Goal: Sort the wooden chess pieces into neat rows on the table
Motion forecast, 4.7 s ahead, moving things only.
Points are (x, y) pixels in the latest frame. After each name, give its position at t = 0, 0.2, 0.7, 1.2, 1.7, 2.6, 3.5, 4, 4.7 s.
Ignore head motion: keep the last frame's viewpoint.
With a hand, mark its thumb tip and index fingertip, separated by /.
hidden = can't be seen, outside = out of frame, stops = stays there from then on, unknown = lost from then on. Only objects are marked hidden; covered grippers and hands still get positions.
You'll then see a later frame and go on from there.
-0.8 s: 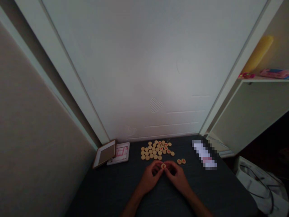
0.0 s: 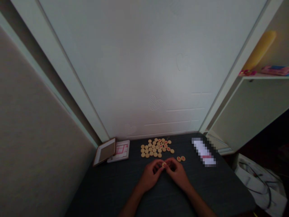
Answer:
round wooden chess piece: (164, 165) (165, 164) (163, 164) (161, 164) (162, 164) (162, 164) (173, 159) stops
right hand: (165, 165)/(164, 163) (164, 165)/(165, 165) (165, 165)/(165, 163) (163, 167)/(162, 164) (163, 168)/(161, 164) (164, 169)/(161, 164) (176, 163)/(173, 162) (177, 162)/(175, 159) (179, 169)/(175, 160)

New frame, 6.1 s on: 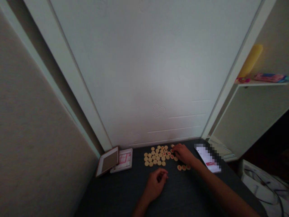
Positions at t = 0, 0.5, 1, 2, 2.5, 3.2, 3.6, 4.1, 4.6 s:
round wooden chess piece: (176, 159) (176, 159) (176, 158) (172, 150) (171, 158) (168, 173) (166, 171) stops
right hand: (176, 153)/(172, 152) (178, 156)/(175, 155) (179, 160)/(176, 158) (174, 152)/(174, 150) (167, 181)/(165, 175) (168, 177)/(168, 173) (178, 171)/(176, 165) (185, 177)/(180, 169) (166, 172)/(165, 169)

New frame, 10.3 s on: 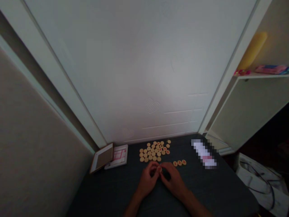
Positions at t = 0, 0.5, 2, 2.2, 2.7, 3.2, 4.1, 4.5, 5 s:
round wooden chess piece: (160, 169) (161, 169) (170, 172) (168, 172) (163, 171) (163, 171) (164, 171) (184, 161) (188, 161)
left hand: (161, 168)/(161, 168) (161, 168)/(161, 168) (164, 171)/(163, 169) (164, 173)/(164, 173) (163, 170)/(164, 167) (164, 173)/(165, 168) stops
right hand: (162, 173)/(159, 168) (162, 173)/(159, 168) (172, 176)/(170, 166) (163, 180)/(161, 171) (164, 175)/(162, 166) (165, 171)/(164, 170) (164, 171)/(164, 170) (185, 162)/(183, 159) (189, 164)/(187, 159)

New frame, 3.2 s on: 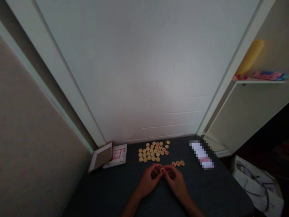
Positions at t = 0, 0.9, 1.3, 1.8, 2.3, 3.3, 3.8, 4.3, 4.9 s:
round wooden chess piece: (162, 171) (163, 170) (183, 161) (187, 162) (186, 162) hidden hidden hidden (186, 162)
right hand: (163, 171)/(162, 169) (163, 171)/(163, 170) (184, 163)/(182, 159) (187, 165)/(185, 160) (189, 165)/(186, 159) (161, 148)/(161, 147) (161, 147)/(162, 144) unknown

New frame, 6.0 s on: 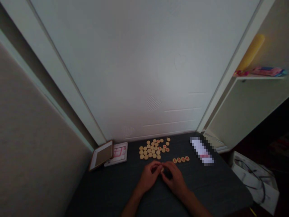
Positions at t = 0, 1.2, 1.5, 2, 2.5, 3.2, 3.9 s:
right hand: (163, 173)/(161, 166) (165, 166)/(165, 166) (165, 166)/(166, 167) stops

